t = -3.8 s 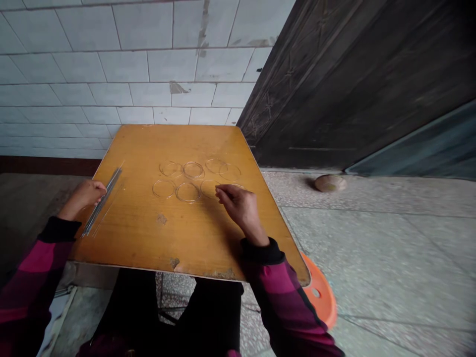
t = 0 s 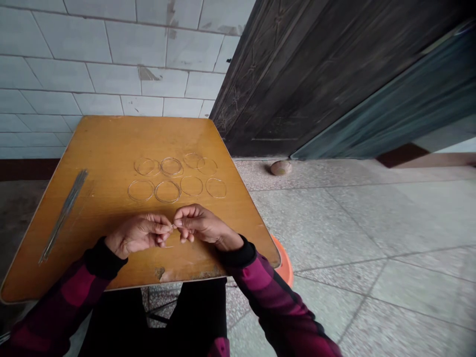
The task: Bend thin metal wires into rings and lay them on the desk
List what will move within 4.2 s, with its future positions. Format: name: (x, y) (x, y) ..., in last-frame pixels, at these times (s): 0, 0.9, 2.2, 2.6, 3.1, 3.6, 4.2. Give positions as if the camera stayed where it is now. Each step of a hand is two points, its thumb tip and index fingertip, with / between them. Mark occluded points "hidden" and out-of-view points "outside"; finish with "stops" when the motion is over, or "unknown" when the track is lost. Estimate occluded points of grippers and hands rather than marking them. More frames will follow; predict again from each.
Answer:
thin metal wire: (172, 235) (173, 211) (172, 210) (165, 202) (174, 212) (179, 212) (182, 212)
left hand: (169, 230)/(169, 231) (162, 209)/(160, 211) (162, 211)/(159, 212) (154, 201)/(148, 203) (161, 211)/(157, 212) (162, 210)/(159, 211) (163, 212)/(165, 212)
right hand: (175, 223)/(176, 227) (162, 229)/(170, 188) (164, 227)/(169, 190) (169, 239)/(180, 180) (170, 244)/(179, 185) (174, 238)/(182, 184) (178, 240)/(185, 184)

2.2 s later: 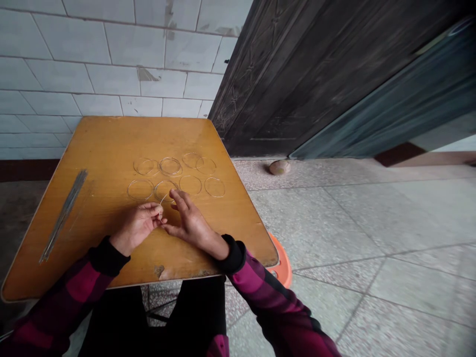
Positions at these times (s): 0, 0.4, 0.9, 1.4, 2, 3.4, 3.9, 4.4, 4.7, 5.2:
thin metal wire: (171, 209) (164, 201) (173, 210) (177, 211) (180, 210) (180, 214) (178, 207) (179, 210) (177, 231) (177, 230)
left hand: (162, 209)/(158, 211) (153, 200)/(147, 202) (160, 209)/(157, 211) (161, 209)/(158, 210) (162, 211)/(164, 211) (166, 216)/(163, 219) (163, 212)/(160, 214) (165, 214)/(164, 214) (169, 224)/(168, 227) (172, 225)/(169, 224)
right hand: (163, 225)/(168, 189) (168, 237)/(178, 179) (169, 242)/(177, 184) (173, 236)/(180, 183) (177, 238)/(184, 182) (178, 245)/(179, 182) (178, 242)/(177, 179) (184, 239)/(180, 180) (175, 219)/(166, 213) (176, 216)/(164, 209)

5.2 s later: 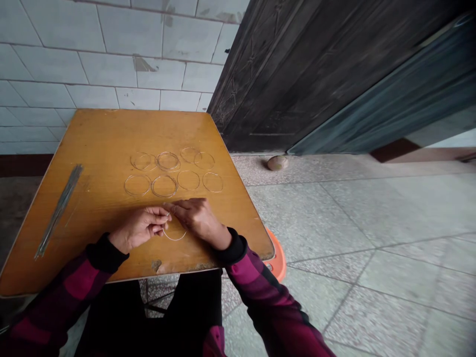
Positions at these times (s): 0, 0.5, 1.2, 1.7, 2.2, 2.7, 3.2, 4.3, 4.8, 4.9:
thin metal wire: (175, 225) (174, 218) (172, 214) (173, 212) (169, 203) (168, 198) (167, 195) stops
left hand: (169, 220)/(166, 219) (169, 219)/(168, 218) (163, 215)/(162, 212) (161, 214)/(159, 212) (156, 204)/(154, 202) (157, 203)/(156, 201) (157, 202)/(154, 199) (161, 205)/(158, 203) stops
right hand: (173, 211)/(161, 204) (175, 211)/(163, 205) (161, 233)/(156, 196) (164, 231)/(160, 194) (170, 225)/(169, 183) (170, 225)/(170, 180) (168, 216)/(171, 180) (164, 214)/(173, 179) (165, 211)/(176, 178) (165, 210)/(177, 177)

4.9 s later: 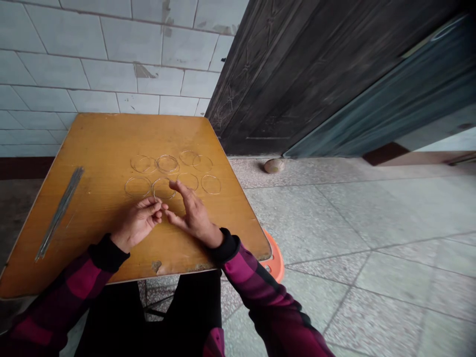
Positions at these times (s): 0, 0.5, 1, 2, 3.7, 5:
thin metal wire: (168, 195) (171, 198) (169, 211) (164, 189) stops
thin metal wire: hidden hidden hidden hidden (64, 205) (166, 202)
left hand: (161, 206)/(159, 204) (157, 202)/(155, 201) (162, 212)/(164, 214) (157, 201)/(156, 203) (73, 207)/(74, 211) (161, 194)/(156, 189)
right hand: (166, 211)/(177, 179) (168, 221)/(179, 173) (169, 205)/(164, 202) (177, 193)/(176, 191) (191, 183)/(186, 182) (175, 216)/(165, 213)

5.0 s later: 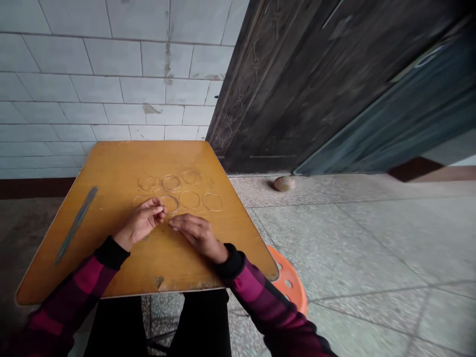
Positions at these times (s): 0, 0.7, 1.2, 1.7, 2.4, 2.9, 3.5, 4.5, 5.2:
thin metal wire: (167, 216) (157, 223) (171, 229) (168, 234) (171, 232) (170, 242) (171, 240) (173, 224) (173, 224)
left hand: (163, 208)/(159, 204) (147, 197)/(146, 200) (153, 211)/(156, 216) (158, 213)/(157, 227) (165, 225)/(163, 236) (165, 237)/(167, 243) (167, 233)/(168, 235) (162, 220)/(161, 219) (162, 221)/(160, 220)
right hand: (175, 229)/(166, 225) (176, 249)/(165, 245) (204, 203)/(196, 220) (180, 216)/(182, 229) (174, 229)/(181, 238) (171, 235)/(174, 241) (170, 228)/(170, 230) (163, 249)/(166, 202) (167, 235)/(163, 210)

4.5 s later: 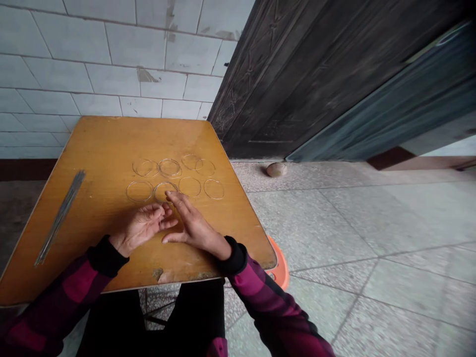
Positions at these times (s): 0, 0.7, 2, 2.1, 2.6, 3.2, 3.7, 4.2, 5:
thin metal wire: (174, 216) (173, 215) (174, 206) (173, 205) (173, 211) (176, 210) (176, 215) (176, 212) (177, 208)
right hand: (162, 243)/(166, 192) (166, 227)/(162, 200) (162, 224)/(174, 188) (163, 224)/(177, 184) (167, 238)/(174, 186) (171, 245)/(177, 185) (172, 252)/(170, 193) (166, 243)/(173, 193) (171, 238)/(182, 187)

